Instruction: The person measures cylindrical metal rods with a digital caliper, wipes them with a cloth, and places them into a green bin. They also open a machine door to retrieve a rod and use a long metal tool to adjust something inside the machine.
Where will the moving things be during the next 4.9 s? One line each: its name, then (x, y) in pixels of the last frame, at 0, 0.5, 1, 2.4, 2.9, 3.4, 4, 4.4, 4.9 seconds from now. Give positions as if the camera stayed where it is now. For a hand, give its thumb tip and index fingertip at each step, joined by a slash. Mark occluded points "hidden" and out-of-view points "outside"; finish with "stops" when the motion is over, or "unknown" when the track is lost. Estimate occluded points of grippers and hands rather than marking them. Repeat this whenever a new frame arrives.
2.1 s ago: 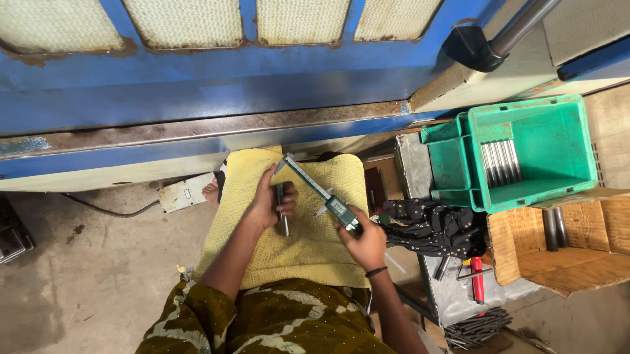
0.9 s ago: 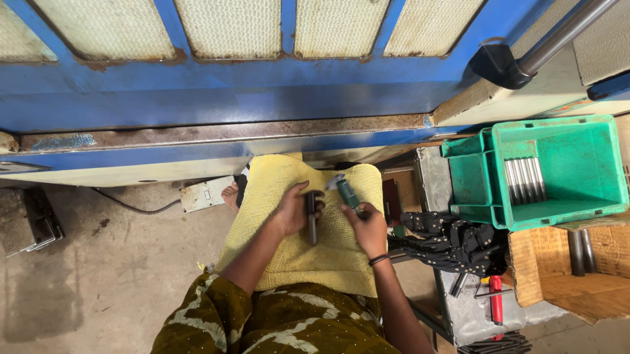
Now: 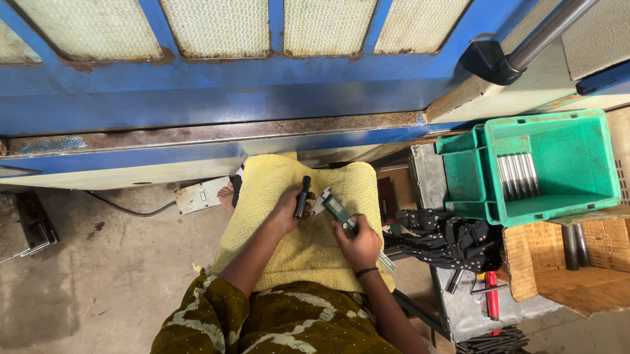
green digital caliper: (344, 218) (348, 215) (401, 226) (515, 294) (548, 303) stops
short steel cylindrical rod: (302, 197) (309, 198) (334, 213) (449, 280) (453, 250) (519, 207) (461, 165) (448, 167) hidden
left hand: (298, 186)/(307, 188) (309, 190)/(310, 189) (333, 204)/(340, 201) (453, 275)/(456, 269) (452, 240)/(454, 238) (432, 214)/(446, 235) (446, 205)/(460, 223) (460, 211)/(466, 229) (448, 197)/(468, 217)
right hand: (334, 223)/(352, 220) (336, 219)/(355, 216) (378, 235)/(382, 236) (488, 299)/(496, 292) (445, 267)/(463, 258) (522, 206)/(521, 198) (461, 158)/(467, 159) (447, 170)/(450, 165) (480, 147)/(488, 146)

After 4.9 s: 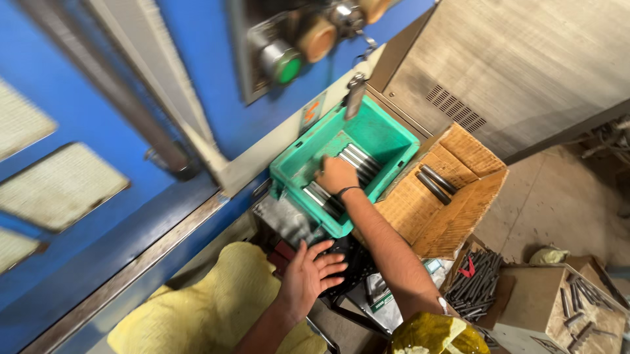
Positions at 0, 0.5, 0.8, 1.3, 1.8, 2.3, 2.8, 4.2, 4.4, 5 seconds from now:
blue sliding machine door: (74, 192) (74, 192) (74, 192) (74, 192) (74, 192) (74, 192) (74, 192) outside outside outside
left hand: (301, 241)/(333, 243) (245, 258)/(282, 242) (248, 266)/(272, 250) (256, 316)/(237, 288) outside/(231, 347) (251, 308)/(256, 301) (250, 322)/(228, 297) (138, 172)/(138, 186) (67, 231)/(68, 235) outside
right hand: (318, 173)/(324, 167) (354, 206)/(342, 213) (296, 294)/(297, 284) (262, 324)/(270, 291) (265, 324)/(271, 293) (261, 323)/(269, 291) (258, 325)/(266, 293) (181, 280)/(171, 272) (148, 296)/(135, 289) (110, 331)/(93, 330)

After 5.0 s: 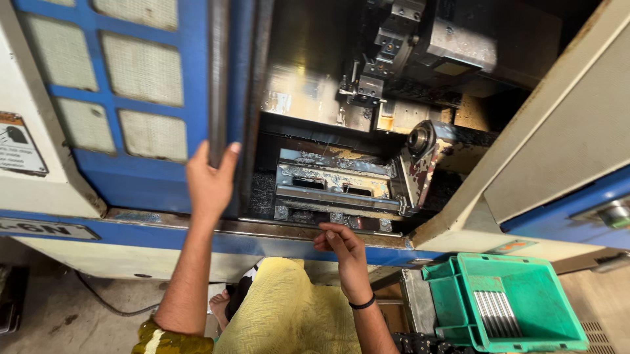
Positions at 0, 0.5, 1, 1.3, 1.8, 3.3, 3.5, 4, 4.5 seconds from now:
short steel cylindrical rod: hidden (233, 105) (233, 105) (233, 105) (239, 109) (310, 154) (296, 151) (295, 156) (295, 159)
blue sliding machine door: (148, 98) (124, 110) (108, 98) (121, 86) (121, 71) (104, 104) stops
left hand: (236, 145)/(228, 155) (148, 134)/(128, 134) (116, 136)/(94, 135) (128, 136)/(106, 133) (146, 141)/(125, 137) (317, 160)/(319, 157) (303, 154)/(308, 156) (302, 158)/(304, 154) (301, 161)/(302, 158)
right hand: (331, 233)/(321, 227) (282, 205)/(271, 203) (259, 136)/(255, 137) (250, 110)/(248, 115) (265, 108)/(260, 115) (345, 159)/(350, 141) (327, 180)/(331, 167) (313, 176)/(315, 172) (316, 179)/(319, 175)

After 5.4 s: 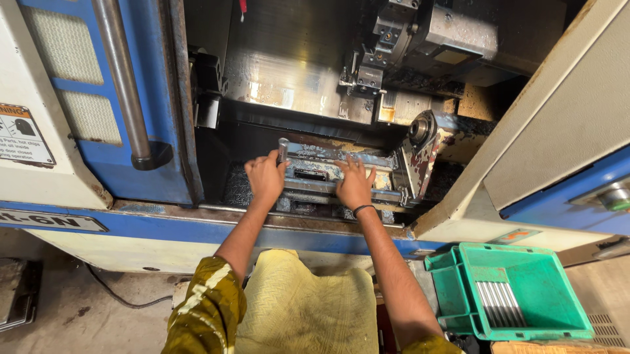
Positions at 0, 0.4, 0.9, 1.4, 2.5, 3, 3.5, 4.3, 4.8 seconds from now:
short steel cylindrical rod: (282, 154) (288, 159) (301, 171) (295, 165) (472, 352) outside outside (294, 170) (290, 175)
long thin metal rod tool: hidden hidden hidden hidden hidden outside outside (341, 215) (318, 242)
left hand: (288, 162)/(279, 157) (294, 156)/(297, 163) (295, 158)/(304, 167) (304, 165)/(305, 167) outside outside outside (291, 167)/(302, 170) (287, 172)/(300, 175)
right hand: (341, 183)/(337, 169) (318, 184)/(320, 172) (313, 186)/(319, 172) (336, 203)/(330, 179) outside outside outside (355, 270)/(343, 260) (341, 291)/(331, 281)

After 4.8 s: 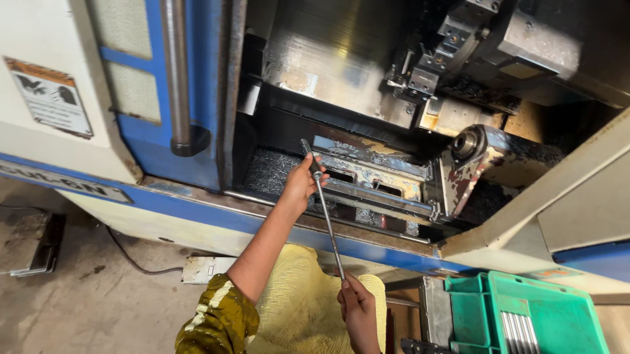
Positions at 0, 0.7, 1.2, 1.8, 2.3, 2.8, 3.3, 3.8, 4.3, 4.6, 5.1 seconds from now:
short steel cylindrical rod: (311, 158) (315, 155) (320, 157) (314, 173) (316, 172) (281, 159) (320, 157) (317, 157) (315, 160) (319, 124) (301, 118)
long thin metal rod tool: (330, 229) (335, 229) (339, 230) (338, 238) (324, 203) (322, 225) (351, 243) (356, 246) (354, 245) (356, 244) (355, 250)
left hand: (308, 154)/(321, 159) (318, 157)/(326, 164) (324, 160)/(327, 170) (314, 168)/(322, 177) (316, 175)/(324, 184) (289, 158)/(290, 165) (325, 168)/(320, 159) (322, 166)/(320, 156) (323, 169)/(318, 157) (325, 139)/(322, 129) (307, 130)/(299, 119)
right hand: (346, 282)/(338, 270) (350, 282)/(344, 270) (354, 285)/(351, 270) (348, 278)/(349, 259) (327, 233)/(322, 235) (348, 269)/(347, 265) (366, 289)/(363, 287) (369, 289)/(364, 285) (366, 290)/(362, 285) (368, 289)/(365, 286) (368, 295)/(365, 291)

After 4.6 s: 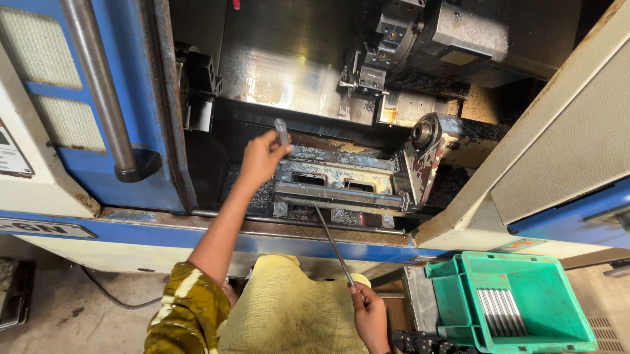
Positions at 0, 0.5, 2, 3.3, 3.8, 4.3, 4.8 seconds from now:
short steel cylindrical rod: (282, 136) (264, 132) (300, 158) outside (428, 353) (392, 327) (407, 309)
long thin metal rod tool: (336, 248) (336, 253) (337, 246) outside hidden hidden hidden
left hand: (290, 149)/(286, 140) (272, 143)/(263, 134) (306, 161)/(299, 154) outside (428, 343)/outside (397, 326)/(395, 327) (404, 312)/(398, 299)
right hand: (352, 290)/(349, 287) (353, 295)/(350, 292) (353, 288)/(348, 285) outside outside outside outside

